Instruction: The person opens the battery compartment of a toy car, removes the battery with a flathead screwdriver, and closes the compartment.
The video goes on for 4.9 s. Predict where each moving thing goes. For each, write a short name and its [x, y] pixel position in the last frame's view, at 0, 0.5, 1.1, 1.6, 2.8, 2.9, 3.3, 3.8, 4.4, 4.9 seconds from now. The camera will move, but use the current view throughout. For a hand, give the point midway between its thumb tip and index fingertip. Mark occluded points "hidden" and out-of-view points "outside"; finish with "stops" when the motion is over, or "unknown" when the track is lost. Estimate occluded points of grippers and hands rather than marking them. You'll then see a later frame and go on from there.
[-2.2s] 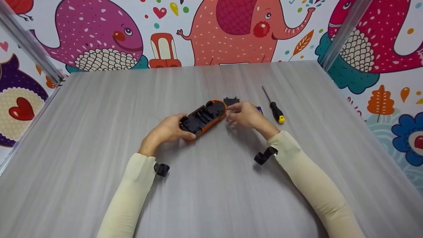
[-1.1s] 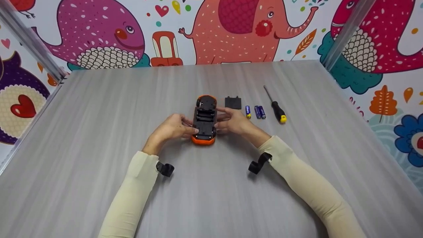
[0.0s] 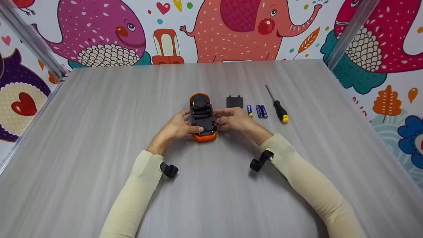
black battery cover: [235, 102] [233, 102] [234, 102] [234, 101] [223, 94] [219, 95] [207, 102] [205, 109] stops
right hand: [215, 119] [230, 105] [234, 98] [236, 101] [228, 91] [225, 91] [212, 98] [209, 105] [209, 107] [210, 108]

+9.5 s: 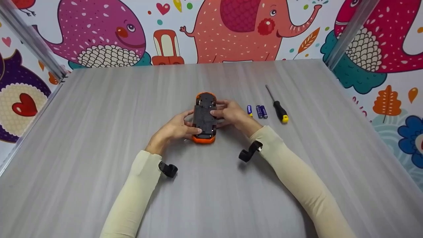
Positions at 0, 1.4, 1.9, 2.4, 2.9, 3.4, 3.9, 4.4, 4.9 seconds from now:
orange toy car: [205, 118] [206, 99] [209, 102] [209, 102] [208, 99] [199, 97] [199, 97] [197, 97] [189, 109]
black battery cover: [205, 114] [208, 97] [210, 100] [212, 100] [213, 98] hidden hidden hidden hidden
left hand: [197, 123] [195, 107] [200, 109] [201, 106] [200, 103] [192, 96] [192, 94] [191, 95] [184, 104]
right hand: [212, 110] [215, 89] [214, 90] [215, 91] [214, 89] [202, 97] [203, 100] [207, 99] [204, 110]

